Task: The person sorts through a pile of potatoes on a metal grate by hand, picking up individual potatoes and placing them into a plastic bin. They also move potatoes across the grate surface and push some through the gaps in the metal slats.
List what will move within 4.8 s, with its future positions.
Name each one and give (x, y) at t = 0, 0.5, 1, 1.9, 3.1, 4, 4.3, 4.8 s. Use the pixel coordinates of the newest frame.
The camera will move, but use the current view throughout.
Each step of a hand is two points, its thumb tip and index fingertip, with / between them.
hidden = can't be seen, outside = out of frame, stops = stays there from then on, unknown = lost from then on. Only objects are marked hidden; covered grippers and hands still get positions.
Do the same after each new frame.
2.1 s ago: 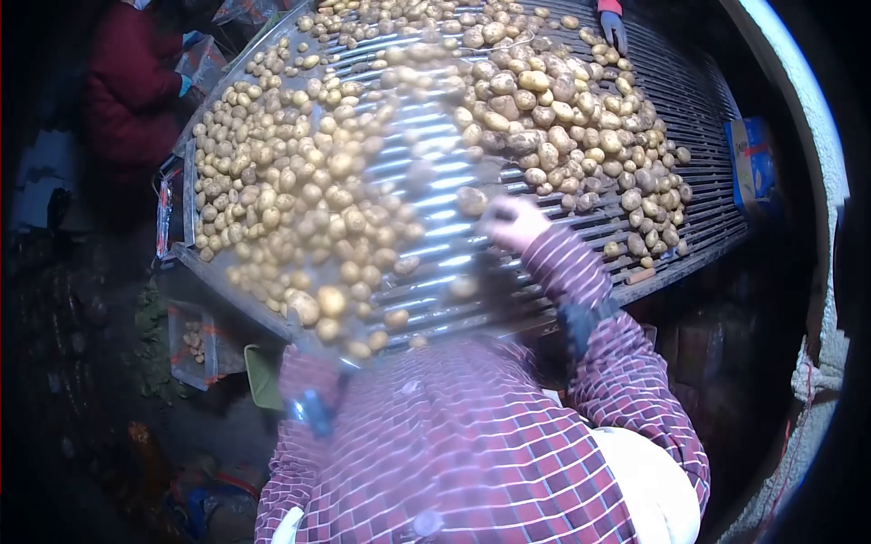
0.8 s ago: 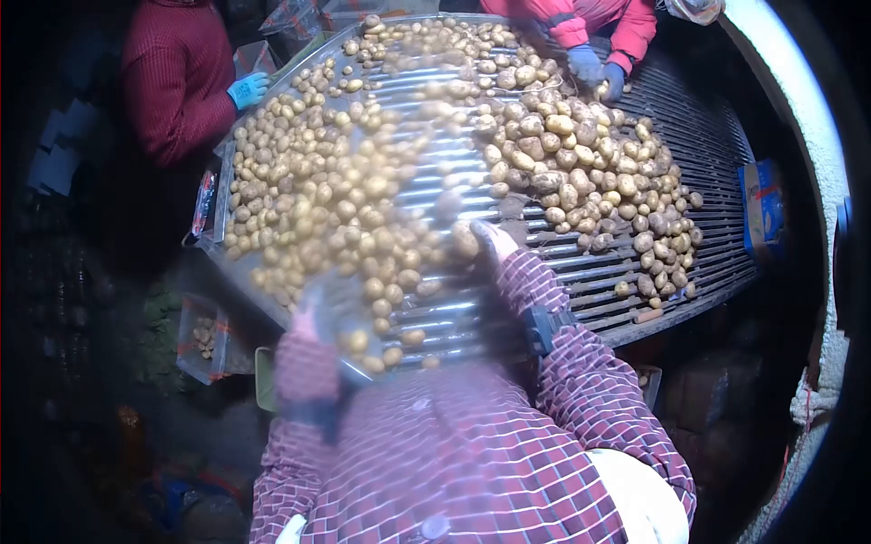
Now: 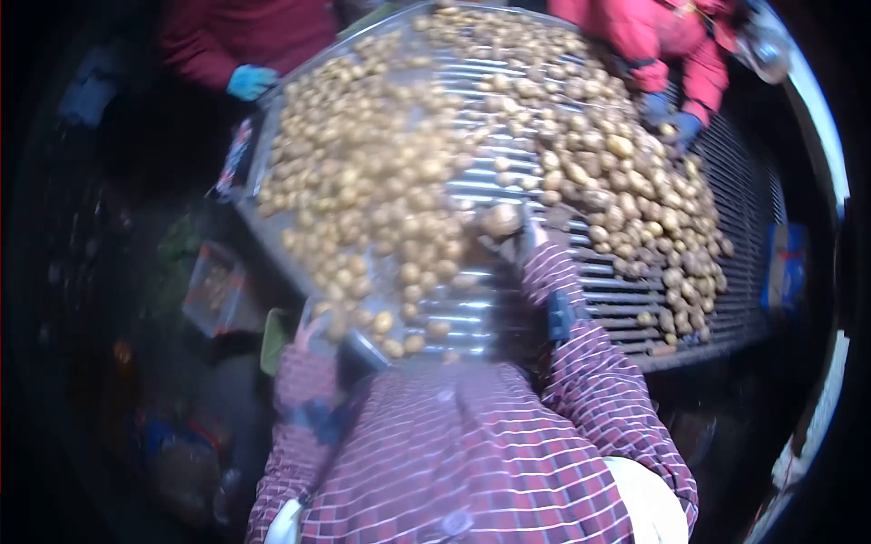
large round brown potato: (499, 220) (442, 337) (478, 339) (558, 422) hidden hidden hidden hidden
large brown potato: hidden (491, 276) (534, 326) hidden hidden hidden hidden hidden
left hand: (320, 310)/(328, 295) (444, 311)/(459, 317) (467, 305)/(490, 306) (498, 330)/(508, 314) (460, 337)/(464, 319) (472, 323)/(457, 297) (483, 322)/(473, 304) (566, 315)/(567, 306)
right hand: (528, 197)/(497, 201) (501, 236)/(470, 244) (521, 321)/(525, 304) (572, 420)/(567, 416) (590, 260)/(595, 244) (591, 221)/(585, 203) (603, 275)/(594, 259) (649, 190)/(667, 171)

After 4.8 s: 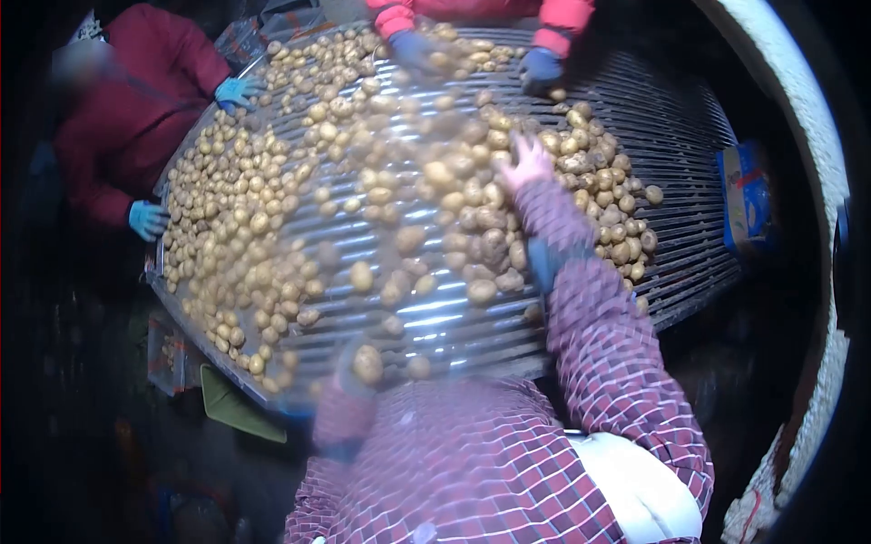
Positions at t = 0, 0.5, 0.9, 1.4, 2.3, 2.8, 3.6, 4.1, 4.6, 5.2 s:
oval tan potato: (366, 363) hidden hidden hidden (347, 339) (338, 345) (251, 411) (239, 428) (245, 384) (522, 510)
left hand: (362, 341)/(381, 330) (385, 311)/(373, 288) (395, 322)/(386, 295) (406, 321)/(412, 285) (327, 314)/(353, 305) (313, 326)/(350, 312) (220, 407)/(233, 396) (210, 426)/(219, 421) (220, 388)/(228, 374) (340, 374)/(352, 350)
right hand: (493, 160)/(516, 129) (470, 198)/(462, 165) (488, 312)/(484, 283) (516, 197)/(532, 172) (395, 215)/(397, 179) (461, 268)/(459, 245) (318, 333)/(322, 345) (187, 361)/(194, 366) (209, 371)/(216, 369) (542, 505)/(541, 496)

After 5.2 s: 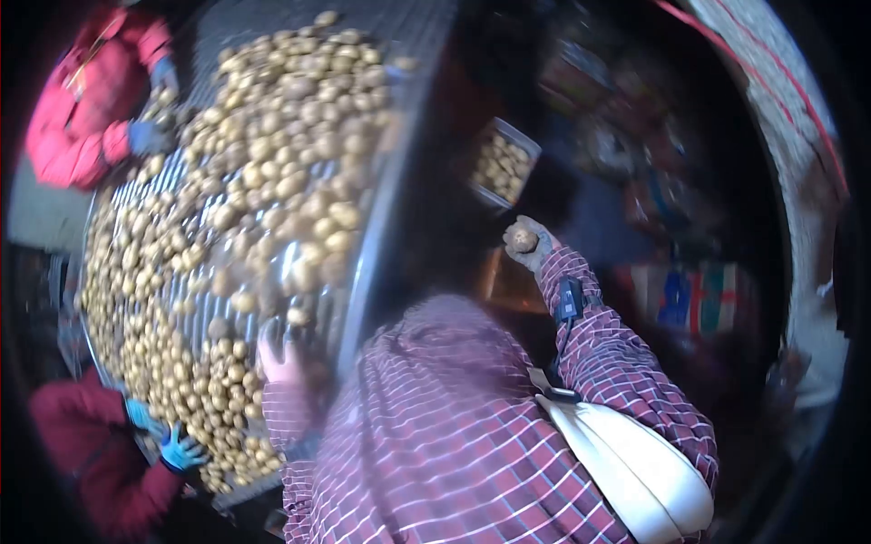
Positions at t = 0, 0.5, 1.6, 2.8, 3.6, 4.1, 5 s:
oval tan potato: (523, 239) (506, 270) hidden hidden hidden hidden hidden
oblong yellow potato: hidden hidden hidden hidden (288, 389) (308, 404) hidden
oblong brown potato: hidden hidden hidden hidden (258, 356) (247, 392) hidden
left hand: (295, 337)/(278, 317) (312, 311)/(308, 295) outside (284, 393)/(290, 371) (258, 383)/(254, 364) (278, 396)/(278, 392) (228, 430)/(219, 426)
right hand: (527, 220)/(520, 219) (535, 235)/(532, 240) (289, 246)/(276, 227) (213, 230)/(203, 226) (220, 326)/(205, 314) (248, 408)/(222, 398) (279, 324)/(268, 317)

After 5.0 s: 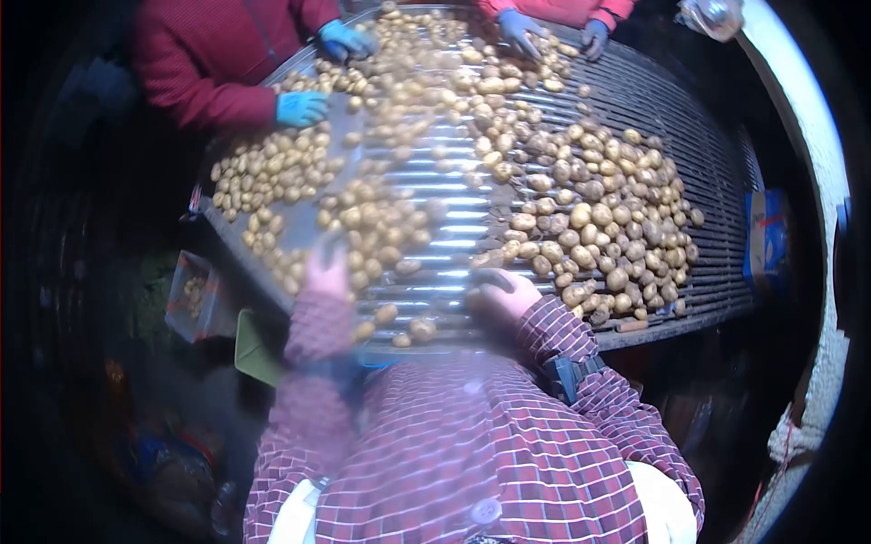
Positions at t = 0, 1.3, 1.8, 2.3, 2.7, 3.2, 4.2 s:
oblong yellow potato: hidden (443, 320) (398, 323) (294, 367) hidden hidden hidden
oblong brown potato: hidden hidden (406, 283) (279, 339) hidden hidden hidden
small round tan potato: hidden hidden hidden hidden hidden (429, 336) (491, 367)
left hand: (338, 245)/(337, 232) (441, 278)/(457, 283) (409, 315)/(398, 269) (282, 356)/(277, 341) (191, 324)/(196, 314) (435, 270)/(435, 264) (508, 346)/(507, 326)
right hand: (481, 294)/(477, 276) (454, 311)/(450, 280) (478, 271)/(491, 247) (484, 293)/(480, 285) (491, 301)/(488, 295) (548, 319)/(548, 307) (551, 328)/(549, 318)

